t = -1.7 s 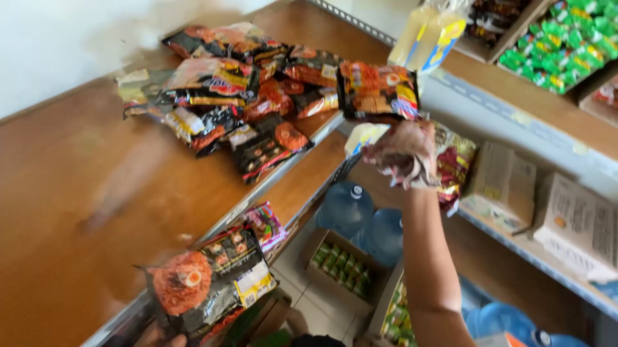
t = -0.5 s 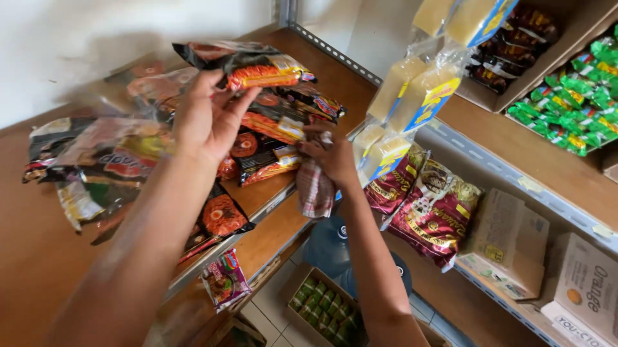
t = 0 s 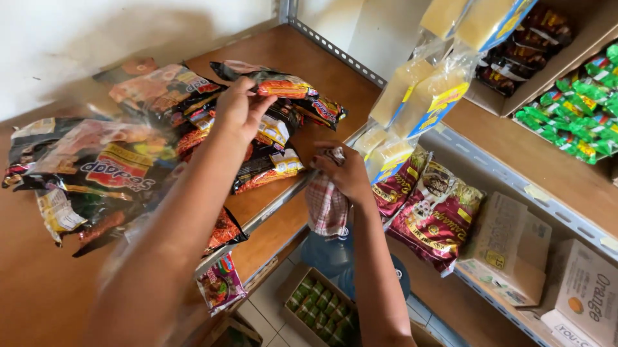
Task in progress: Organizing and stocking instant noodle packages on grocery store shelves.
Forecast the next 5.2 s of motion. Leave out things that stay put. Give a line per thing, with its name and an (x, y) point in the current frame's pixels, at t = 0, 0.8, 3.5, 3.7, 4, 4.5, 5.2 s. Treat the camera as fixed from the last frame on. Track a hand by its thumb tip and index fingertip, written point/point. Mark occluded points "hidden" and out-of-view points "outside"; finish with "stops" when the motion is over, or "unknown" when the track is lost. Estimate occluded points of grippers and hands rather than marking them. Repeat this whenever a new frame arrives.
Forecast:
red and white checked cloth: (326, 198) (309, 273) (327, 262) (278, 205) (277, 195) (279, 216) (288, 233)
black and orange noodle packet: (266, 82) (260, 98) stops
black and orange noodle packet: hidden hidden (225, 218) (202, 168) (234, 133) (241, 159) (214, 174)
black and orange noodle packet: hidden hidden hidden (180, 346) (181, 307) (138, 276) (79, 306)
left hand: (252, 79)/(255, 80) outside unknown
right hand: (317, 160)/(316, 145) (309, 239)/(302, 225) (324, 201)/(324, 186) (282, 151)/(281, 140) (297, 146)/(293, 138) (296, 167)/(286, 167) (262, 191)/(269, 191)

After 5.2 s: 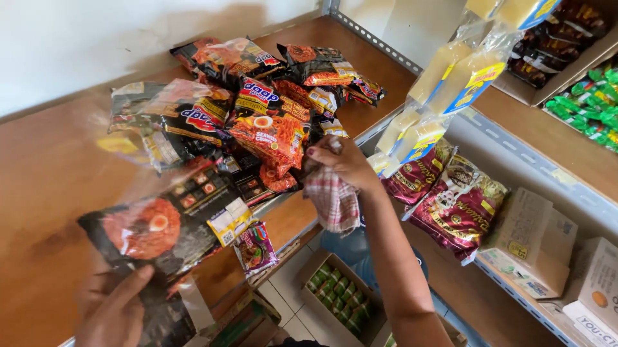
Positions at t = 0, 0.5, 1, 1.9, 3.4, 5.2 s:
red and white checked cloth: (332, 193) (331, 196) (332, 227) outside outside (358, 152)
black and orange noodle packet: (166, 224) (234, 60) (223, 82) stops
black and orange noodle packet: hidden hidden hidden hidden outside (345, 66)
left hand: (148, 266)/(137, 230) (200, 77)/(198, 73) (214, 143)/(202, 118) outside outside unknown
right hand: (311, 152)/(316, 154) (321, 154)/(322, 152) (319, 183)/(317, 175) outside outside/(180, 339) (391, 94)/(382, 93)

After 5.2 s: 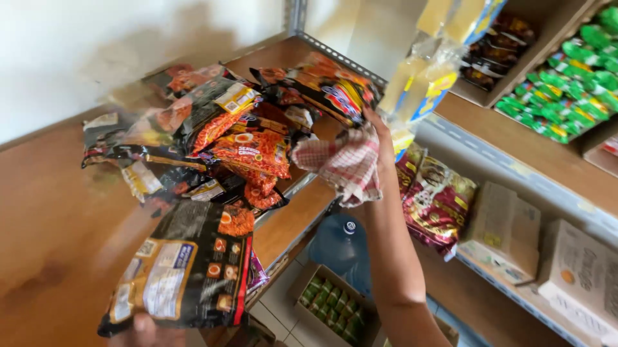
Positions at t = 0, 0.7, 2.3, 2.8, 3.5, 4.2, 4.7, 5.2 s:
red and white checked cloth: (343, 164) (191, 245) outside outside outside outside outside (228, 316)
black and orange noodle packet: (326, 89) (92, 153) (15, 223) stops
black and orange noodle packet: hidden outside (14, 222) stops
black and orange noodle packet: hidden hidden hidden hidden outside outside outside (181, 254)
right hand: (367, 109)/(359, 108) (194, 159)/(189, 157) (236, 321)/(229, 315) outside outside/(210, 344) outside outside (238, 252)/(230, 252)

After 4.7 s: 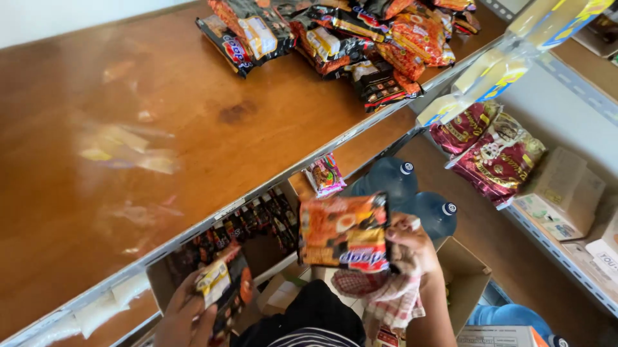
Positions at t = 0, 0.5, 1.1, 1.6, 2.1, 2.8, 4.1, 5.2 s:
red and white checked cloth: (384, 292) (333, 186) (337, 181) (369, 238) (333, 242) (308, 258) (301, 255) (391, 249)
black and orange noodle packet: (343, 231) (327, 116) (294, 110) stops
black and orange noodle packet: (224, 289) (222, 270) (285, 98) (296, 79) stops
black and orange noodle packet: hidden hidden hidden hidden hidden hidden (246, 241) (392, 168)
black and orange noodle packet: hidden hidden hidden hidden hidden (225, 266) (205, 276) (203, 234)
left hand: (212, 307)/(214, 296) (142, 307)/(146, 276) (226, 100)/(230, 98) (276, 55)/(260, 61) (308, 212)/(299, 210) (232, 251)/(206, 245) (197, 266)/(192, 263) unknown
right hand: (384, 237)/(380, 231) (354, 135)/(346, 134) (339, 128)/(335, 116) (367, 188)/(355, 176) (304, 217)/(297, 206) (273, 245)/(283, 237) (262, 246)/(277, 231) (414, 195)/(414, 183)

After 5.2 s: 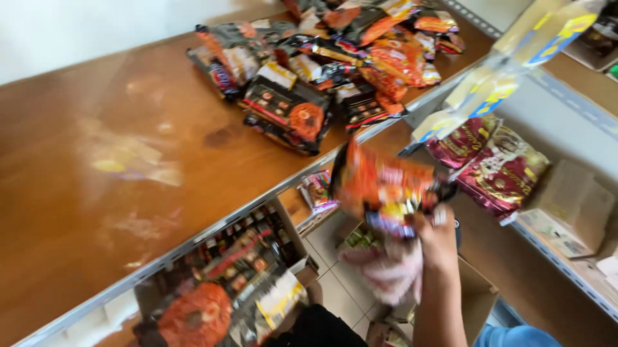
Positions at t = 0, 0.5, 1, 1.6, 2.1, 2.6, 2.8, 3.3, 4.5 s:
red and white checked cloth: (388, 270) (369, 101) (369, 142) (362, 162) (353, 267) (308, 274) (299, 300) (14, 268) (33, 254)
black and orange noodle packet: (386, 188) (290, 76) (316, 84) stops
black and orange noodle packet: (200, 256) (196, 219) (216, 21) (230, 42) (254, 51) stops
right hand: (410, 214)/(410, 202) (334, 94)/(328, 84) (342, 114)/(340, 82) (340, 107)/(344, 87) (328, 228)/(320, 216) (274, 258)/(271, 252) (250, 278)/(247, 270) (30, 247)/(12, 177) (279, 245)/(282, 244)

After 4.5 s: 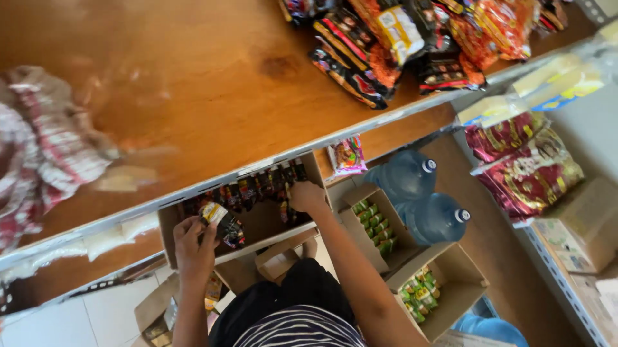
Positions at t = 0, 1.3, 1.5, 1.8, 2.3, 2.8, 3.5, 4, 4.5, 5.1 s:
black and orange noodle packet: (290, 208) outside outside (557, 10) outside outside outside hidden hidden hidden
black and orange noodle packet: (222, 224) (349, 199) (346, 194) (371, 180) (475, 142) (580, 38) outside outside hidden hidden
left hand: (214, 225)/(208, 223) (325, 204)/(324, 179) (325, 203)/(330, 179) (353, 189)/(350, 167) (459, 140)/(462, 132) (540, 69)/(543, 60) (345, 211)/(347, 202) (290, 218)/(293, 205) (231, 200)/(218, 193) (204, 197)/(196, 193)
right hand: (292, 199)/(294, 199) (617, 106)/outside (580, 45)/(579, 35) (539, 35)/(539, 28) (600, 55)/(577, 45) (600, 76)/(589, 58) outside/(573, 16) outside (298, 216)/(295, 207) (285, 221)/(283, 212)

